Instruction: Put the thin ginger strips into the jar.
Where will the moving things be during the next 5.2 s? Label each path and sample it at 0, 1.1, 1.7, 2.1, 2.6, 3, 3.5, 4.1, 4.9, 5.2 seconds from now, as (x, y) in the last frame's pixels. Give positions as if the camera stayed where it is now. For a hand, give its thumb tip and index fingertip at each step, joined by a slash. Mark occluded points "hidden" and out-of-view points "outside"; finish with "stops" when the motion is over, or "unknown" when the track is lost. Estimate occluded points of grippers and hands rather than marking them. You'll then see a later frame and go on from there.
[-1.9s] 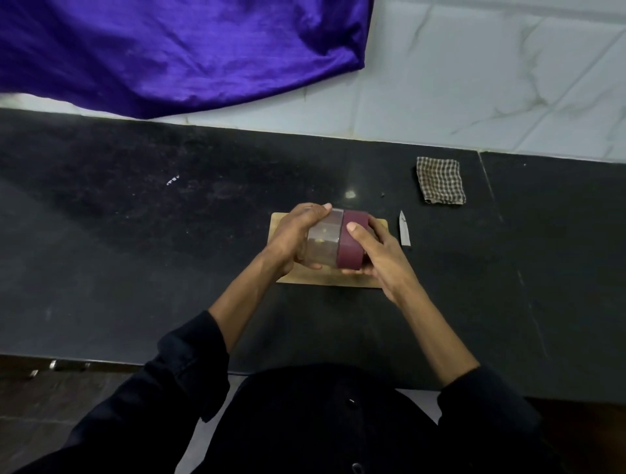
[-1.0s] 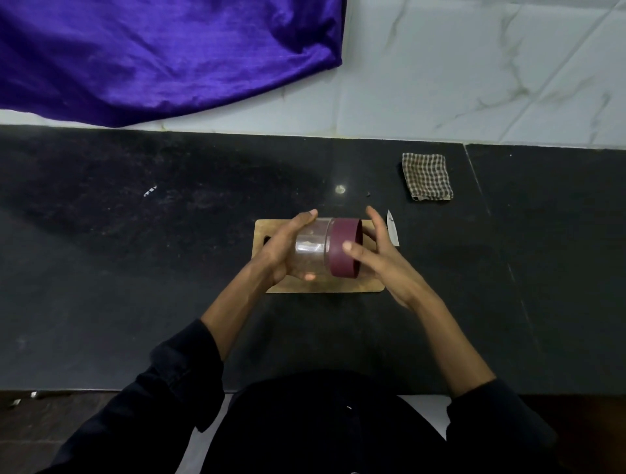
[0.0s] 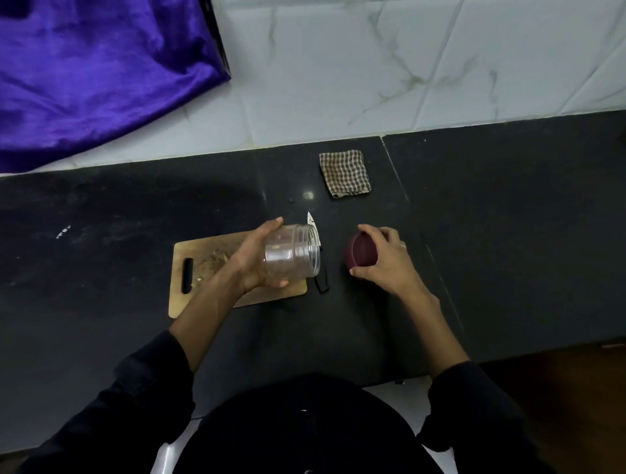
clear plastic jar: (291, 252) (228, 256) (162, 255) (158, 254) (173, 254) (187, 253) (193, 248) (197, 251) (192, 250) (192, 250)
maroon jar lid: (362, 253) (374, 260) stops
pile of thin ginger strips: hidden hidden (265, 259) (265, 259) (265, 259) (265, 259) (254, 263) (245, 266) (205, 271) (205, 271)
left hand: (286, 221)/(299, 237) (193, 237)/(217, 243) (173, 280)/(140, 231) (174, 283)/(137, 234) (186, 284)/(152, 230) (198, 283)/(167, 230) (205, 278)/(174, 225) (205, 280)/(180, 226) (202, 279)/(176, 227) (202, 279)/(175, 226)
right hand: (351, 272)/(360, 227) (219, 275)/(241, 224) (172, 282)/(196, 234) (195, 307)/(200, 272) (202, 276)/(212, 246) (217, 296)/(226, 269) (275, 263)/(270, 235) (275, 255)/(264, 246) (214, 239)/(207, 229) (268, 246)/(262, 239)

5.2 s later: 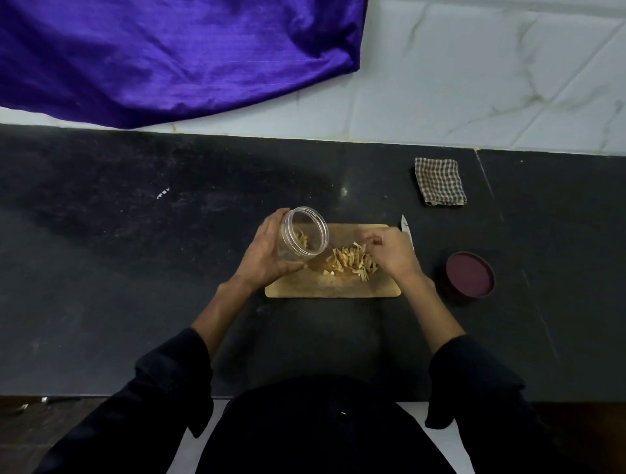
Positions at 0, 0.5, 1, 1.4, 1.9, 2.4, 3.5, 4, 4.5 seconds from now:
right hand: (369, 245)/(361, 236) (346, 265)/(344, 247) (368, 248)/(364, 237) (314, 232)/(313, 216) (370, 247)/(364, 238) (354, 266)/(353, 249) (306, 223)/(304, 218) (359, 233)/(353, 231) (326, 272)/(327, 260)

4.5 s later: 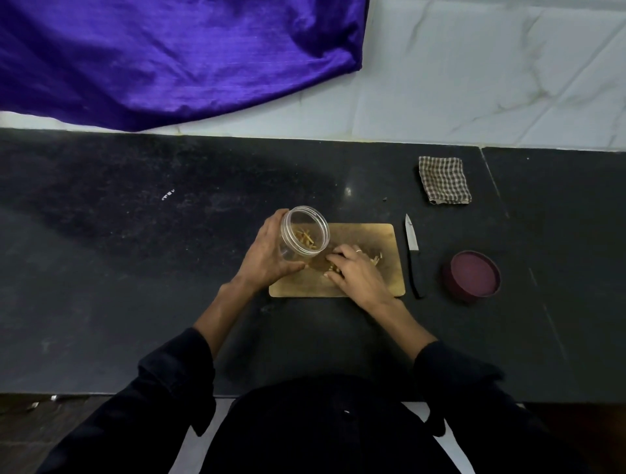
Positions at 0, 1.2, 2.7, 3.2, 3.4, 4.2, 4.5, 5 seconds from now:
pile of thin ginger strips: (352, 262) (361, 269) (304, 237) stops
right hand: (330, 271)/(330, 260) (367, 258)/(359, 254) (354, 273)/(350, 253) (367, 273)/(356, 269) (371, 255)/(370, 246) (352, 234)/(347, 222) (374, 295)/(381, 273) (380, 260)/(368, 252)

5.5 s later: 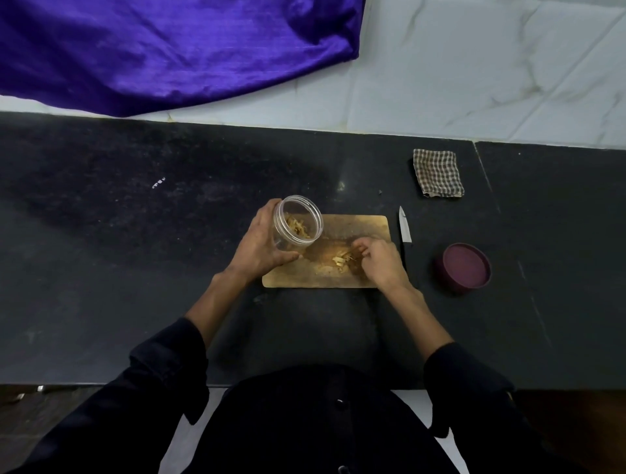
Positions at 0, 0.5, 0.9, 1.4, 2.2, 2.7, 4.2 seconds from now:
clear plastic jar: (295, 224) (296, 224) (296, 224) (296, 225) (295, 226) (332, 236) (341, 239)
maroon jar lid: (465, 267) (465, 267) (465, 267) (465, 267) (465, 267) (465, 267) (380, 237)
pile of thin ginger strips: (297, 227) (298, 227) (298, 227) (298, 228) (298, 228) (334, 241) (333, 248)
left hand: (302, 257)/(282, 202) (303, 257)/(283, 201) (303, 257)/(282, 201) (303, 257)/(285, 202) (302, 257)/(283, 203) (340, 270)/(328, 213) (347, 275)/(338, 209)
right hand: (374, 254)/(355, 241) (349, 273)/(336, 256) (353, 274)/(342, 268) (374, 240)/(376, 233) (325, 215)/(317, 206) (385, 239)/(384, 226) (375, 252)/(379, 204)

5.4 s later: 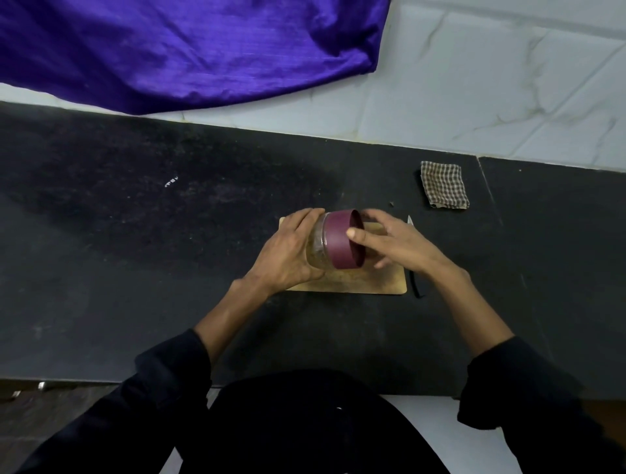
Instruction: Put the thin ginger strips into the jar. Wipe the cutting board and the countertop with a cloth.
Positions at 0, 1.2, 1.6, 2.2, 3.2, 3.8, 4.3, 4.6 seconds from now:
clear plastic jar: (319, 241) (320, 241) (324, 246) (329, 249) (346, 179) (344, 170) stops
maroon jar lid: (344, 238) (346, 241) (350, 243) (348, 238) (354, 158) (351, 150) stops
left hand: (329, 273)/(322, 209) (330, 273)/(326, 210) (341, 280)/(330, 217) (348, 280)/(333, 222) (335, 206)/(316, 167) (330, 212)/(315, 179) (368, 237)/(357, 207) (405, 221)/(397, 218)
right hand: (347, 239)/(353, 208) (354, 244)/(363, 209) (344, 269)/(352, 211) (340, 264)/(359, 206) (341, 177)/(366, 134) (345, 174)/(370, 133) (411, 231)/(420, 208) (449, 231)/(451, 216)

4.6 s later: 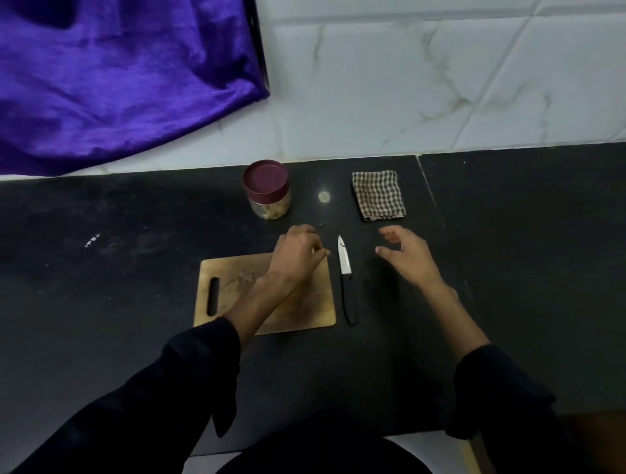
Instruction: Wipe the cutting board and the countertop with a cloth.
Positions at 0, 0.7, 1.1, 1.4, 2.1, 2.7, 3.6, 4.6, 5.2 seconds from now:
checkered cloth: (379, 195) (379, 195) (355, 198) (312, 233) (300, 276) (285, 272) (188, 310) (197, 208) (216, 229)
wooden cutting board: (266, 294) (266, 294) (266, 294) (266, 294) (278, 288) (269, 287) (173, 260) (167, 262) (160, 269)
left hand: (325, 249)/(319, 246) (342, 229)/(338, 205) (319, 240)/(317, 221) (260, 270)/(262, 256) (216, 288)/(203, 282) (206, 274)/(198, 260) (93, 268)/(94, 254) (79, 273)/(79, 256) (76, 288)/(75, 273)
right hand: (377, 250)/(380, 233) (383, 199)/(400, 193) (356, 202)/(358, 195) (317, 234)/(315, 228) (297, 283)/(306, 266) (272, 279)/(278, 259) (217, 295)/(180, 306) (227, 211)/(196, 199) (247, 236)/(219, 221)

